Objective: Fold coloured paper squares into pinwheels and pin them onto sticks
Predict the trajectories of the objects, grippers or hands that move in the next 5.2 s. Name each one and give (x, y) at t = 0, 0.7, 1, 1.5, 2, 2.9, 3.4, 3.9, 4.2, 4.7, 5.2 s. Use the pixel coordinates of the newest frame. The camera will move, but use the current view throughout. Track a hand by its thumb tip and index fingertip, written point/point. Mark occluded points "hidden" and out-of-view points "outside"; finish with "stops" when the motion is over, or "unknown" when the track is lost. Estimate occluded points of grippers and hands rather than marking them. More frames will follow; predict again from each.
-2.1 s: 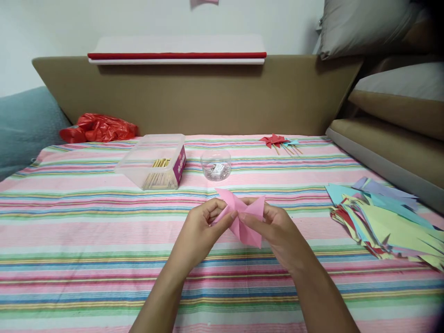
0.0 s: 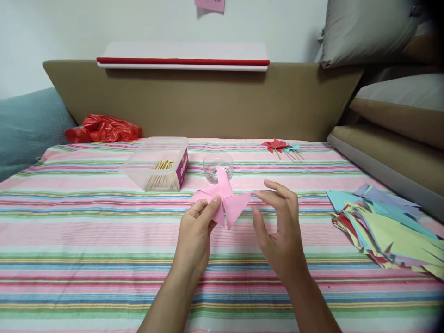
pink paper pinwheel: (222, 197) (222, 198) (230, 200) (233, 201) (234, 201) (177, 182) (166, 179) (160, 181) (160, 182) (151, 181) (181, 187)
left hand: (221, 195)/(222, 201) (228, 199)/(227, 210) (234, 202)/(230, 218) (237, 202)/(235, 214) (237, 205)/(236, 213) (183, 186)/(181, 195) (167, 185)/(167, 196) (161, 187)/(163, 196) (161, 188)/(163, 197) (153, 185)/(154, 202) (182, 191)/(173, 214)
right hand: (256, 209)/(253, 194) (240, 214)/(235, 216) (244, 209)/(243, 209) (241, 207)/(243, 213) (240, 208)/(243, 212) (255, 195)/(251, 198) (213, 162)/(216, 162) (212, 168)/(216, 164) (212, 168)/(216, 165) (210, 162)/(214, 162) (266, 210)/(261, 207)

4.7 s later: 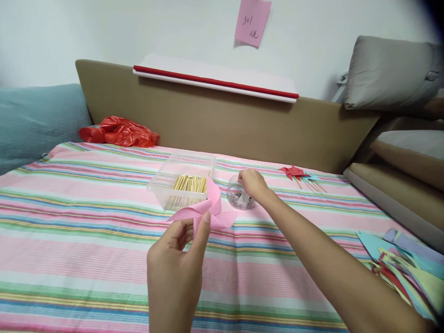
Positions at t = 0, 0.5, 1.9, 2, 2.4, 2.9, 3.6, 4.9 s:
pink paper pinwheel: (206, 210) (238, 221) (267, 229) (267, 229) (271, 231) (303, 242) (308, 251) (325, 257)
left hand: (212, 216)/(208, 236) (243, 227)/(228, 254) (270, 232)/(258, 252) (270, 233)/(256, 254) (275, 236)/(259, 257) (307, 251)/(291, 270) (314, 257)/(304, 277) (331, 271)/(325, 260)
right hand: (238, 183)/(242, 184) (309, 250)/(300, 245) (299, 267)/(299, 250) (302, 264)/(300, 250) (322, 258)/(311, 260) (324, 265)/(314, 265) (324, 265)/(315, 266) (338, 265)/(332, 257)

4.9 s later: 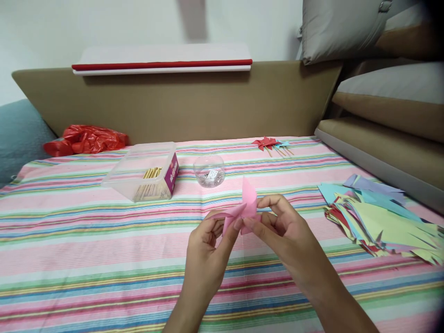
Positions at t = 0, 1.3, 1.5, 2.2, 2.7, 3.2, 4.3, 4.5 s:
pink paper pinwheel: (242, 212) (241, 223) (242, 236) (242, 241) (240, 234) (250, 205) (270, 196) (270, 197)
left hand: (242, 221)/(243, 214) (234, 227)/(241, 222) (229, 233)/(241, 226) (231, 235)/(243, 231) (219, 228)/(233, 217) (133, 195)/(133, 186) unknown
right hand: (248, 215)/(253, 211) (250, 219)/(247, 223) (254, 224)/(244, 224) (254, 228)/(245, 228) (259, 230)/(245, 229) (260, 209)/(255, 206) (275, 197)/(272, 197) (276, 196)/(274, 197)

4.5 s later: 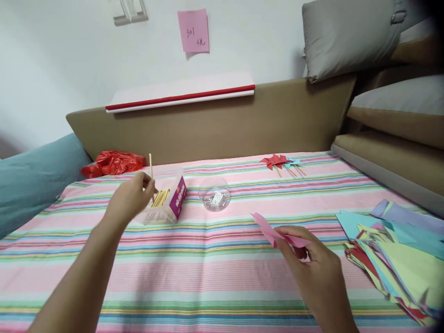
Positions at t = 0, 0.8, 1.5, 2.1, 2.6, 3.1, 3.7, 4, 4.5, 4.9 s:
pink paper pinwheel: (273, 235) (264, 297) (262, 286) (267, 294) (268, 298) (263, 274) (270, 242) (268, 238) (263, 234) (220, 214)
small metal pin: hidden hidden hidden hidden hidden (251, 282) (257, 256) (260, 247) (263, 235) (218, 214)
thin wooden stick: (151, 174) (240, 250) (244, 267) (244, 271) (246, 276) (246, 270) (247, 263) (249, 262) (250, 260) (226, 243)
left hand: (164, 186)/(162, 194) (235, 276)/(240, 280) (237, 275)/(239, 286) (236, 278)/(236, 293) (231, 277)/(233, 296) (230, 274)/(241, 279) (236, 275)/(241, 282) (239, 277)/(243, 284) (246, 274)/(244, 286) (234, 253)/(236, 265)
right hand: (279, 235)/(278, 235) (270, 296)/(269, 297) (274, 275)/(264, 277) (275, 281)/(269, 285) (276, 287)/(268, 287) (273, 276)/(272, 280) (268, 249)/(261, 244) (267, 241)/(265, 235) (274, 236)/(267, 217) (226, 274)/(224, 285)

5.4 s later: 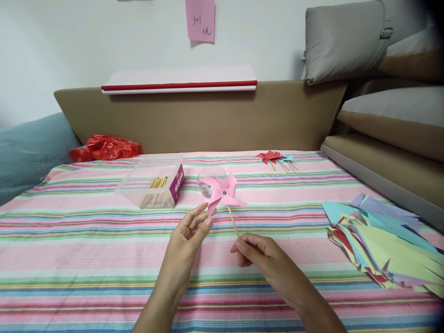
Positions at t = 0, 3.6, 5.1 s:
pink paper pinwheel: (224, 192) (263, 154) (263, 154)
thin wooden stick: (233, 222) hidden (263, 169)
light blue paper square: (390, 225) (411, 196) (227, 214)
right hand: (236, 238)/(236, 258) outside/(409, 182) (233, 241)/(228, 245)

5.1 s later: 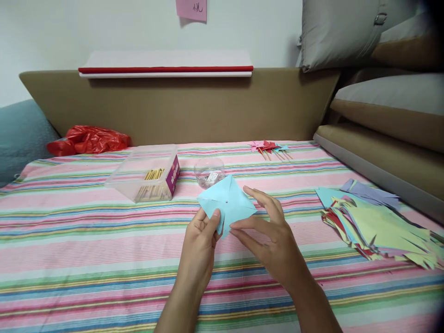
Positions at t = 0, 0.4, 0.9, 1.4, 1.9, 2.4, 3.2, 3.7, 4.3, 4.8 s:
light blue paper square: (227, 203) (229, 203) (237, 202) (237, 203) (236, 207) (244, 225) (241, 207) (229, 207) (222, 206) (231, 206)
left hand: (224, 208)/(222, 195) (227, 208)/(222, 193) (234, 214)/(239, 200) (238, 214)/(239, 205) (237, 215)/(235, 211) (244, 224)/(238, 212) (240, 214)/(241, 222) (229, 209)/(226, 222) (225, 207)/(222, 219) (231, 212)/(229, 227)
right hand: (235, 227)/(231, 231) (237, 229)/(232, 230) (247, 215)/(248, 220) (247, 214)/(250, 219) (249, 212)/(258, 207) (245, 223)/(239, 223) (244, 211)/(241, 209) (255, 206)/(256, 193) (237, 229)/(232, 234) (242, 219)/(243, 221)

